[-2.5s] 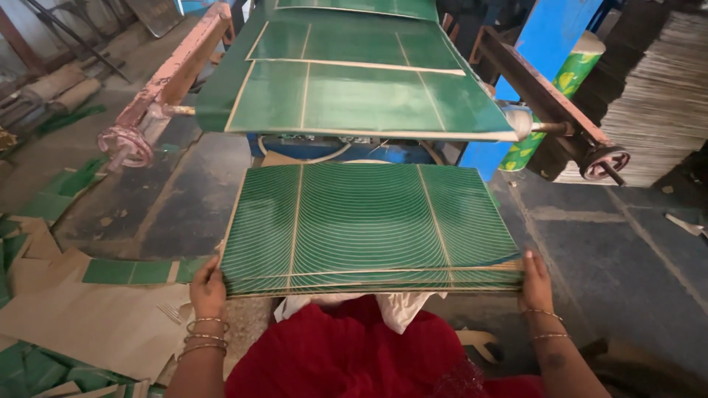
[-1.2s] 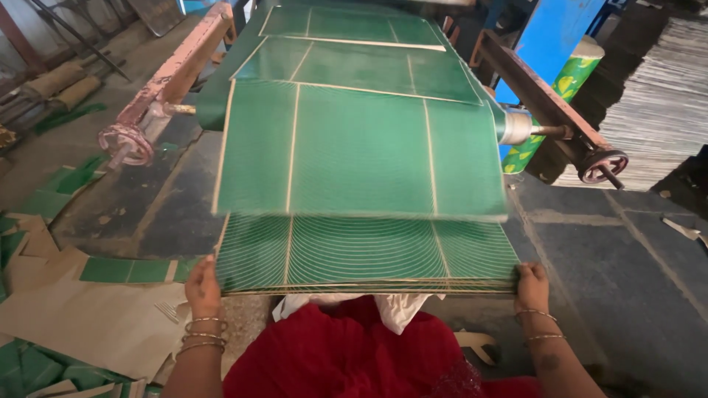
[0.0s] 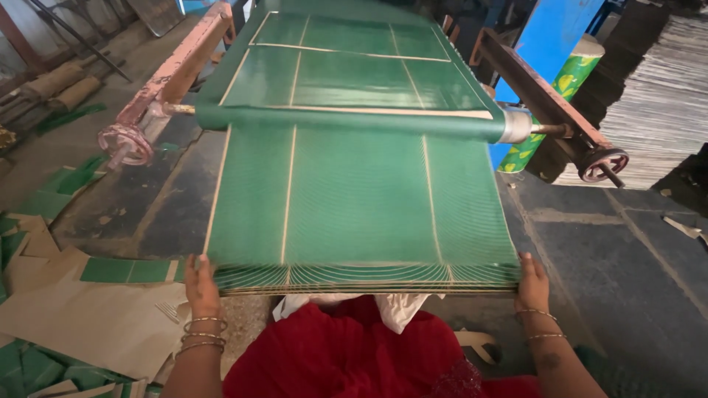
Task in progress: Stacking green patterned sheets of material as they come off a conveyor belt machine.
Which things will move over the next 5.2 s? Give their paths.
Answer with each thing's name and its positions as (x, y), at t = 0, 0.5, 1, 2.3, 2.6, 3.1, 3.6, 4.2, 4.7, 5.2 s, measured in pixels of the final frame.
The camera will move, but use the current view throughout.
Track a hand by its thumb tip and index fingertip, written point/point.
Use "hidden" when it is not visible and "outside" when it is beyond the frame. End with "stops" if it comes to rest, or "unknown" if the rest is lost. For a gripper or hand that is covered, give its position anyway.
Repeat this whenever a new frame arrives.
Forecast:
stack of green patterned sheets: (364, 238) (365, 233) (366, 226) (360, 226) (361, 237) (357, 225) (359, 223) (365, 254) (366, 245) (365, 223)
left hand: (205, 256)/(196, 252) (217, 265)/(213, 256) (210, 261)/(204, 255) (217, 262)/(205, 254) (217, 263)/(207, 254) (206, 256)/(199, 257) (210, 261)/(193, 256) (216, 255)/(205, 256) (218, 255)/(214, 256) (209, 256)/(207, 255)
right hand: (527, 256)/(519, 254) (519, 257)/(515, 255) (522, 255)/(518, 251) (517, 258)/(515, 251) (519, 256)/(515, 255) (519, 256)/(517, 252) (533, 253)/(516, 252) (549, 254)/(524, 251) (527, 257)/(521, 257) (523, 254)/(518, 252)

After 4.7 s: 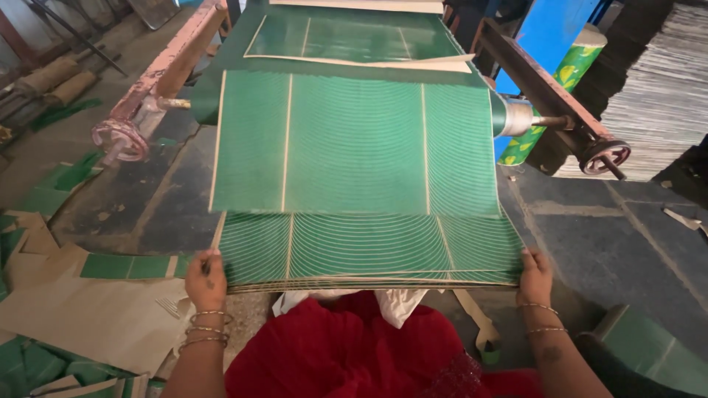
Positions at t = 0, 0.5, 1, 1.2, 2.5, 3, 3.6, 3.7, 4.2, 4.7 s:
stack of green patterned sheets: (365, 240) (364, 218) (364, 222) (364, 235) (365, 234) (365, 225) (367, 218) (366, 219) (367, 218) (371, 260)
green sheet with folded brown edge: hidden hidden hidden hidden (361, 37) (361, 37) (361, 37) (361, 37) (361, 37) (359, 135)
left hand: (216, 252)/(213, 253) (207, 253)/(206, 252) (212, 254)/(206, 252) (214, 253)/(207, 252) (206, 252)/(196, 246) (213, 256)/(211, 251) (214, 255)/(210, 249) (216, 256)/(210, 248) (210, 191)/(198, 184) (241, 199)/(230, 170)
right hand: (528, 250)/(521, 251) (524, 248)/(519, 246) (522, 249)/(519, 246) (522, 248)/(517, 246) (540, 246)/(532, 239) (544, 246)/(523, 248) (535, 246)/(532, 240) (529, 247)/(526, 242) (522, 254)/(522, 246) (566, 255)/(553, 244)

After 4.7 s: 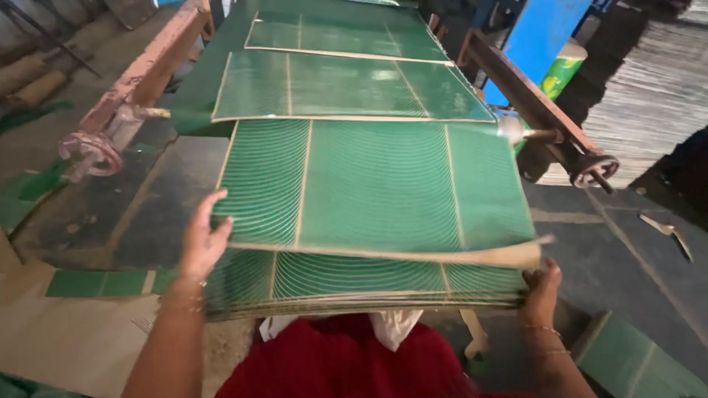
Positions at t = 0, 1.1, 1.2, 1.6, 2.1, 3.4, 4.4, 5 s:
stack of green patterned sheets: (363, 276) (356, 234) (356, 236) (360, 260) (356, 232) (357, 236) (357, 231) (365, 271)
left hand: (230, 219)/(219, 189) (192, 273)/(191, 273) (192, 272)/(191, 274) (189, 270)/(191, 276) (194, 274)/(197, 263) (196, 273)/(200, 264) (204, 272)/(199, 261) (192, 268)/(175, 257)
right hand: (556, 270)/(543, 259) (517, 260)/(513, 257) (517, 261)/(513, 257) (523, 263)/(517, 260) (519, 262)/(514, 256) (527, 258)/(516, 254) (523, 257)/(513, 256) (535, 258)/(520, 253)

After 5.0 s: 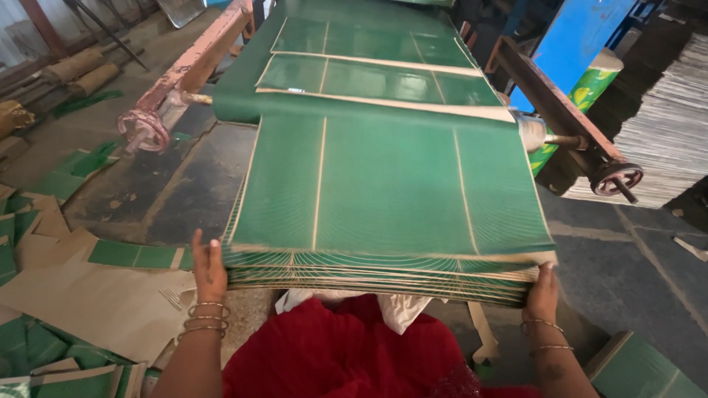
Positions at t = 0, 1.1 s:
stack of green patterned sheets: (378, 260) (375, 226)
left hand: (218, 241)/(203, 230) (283, 286)/(269, 222)

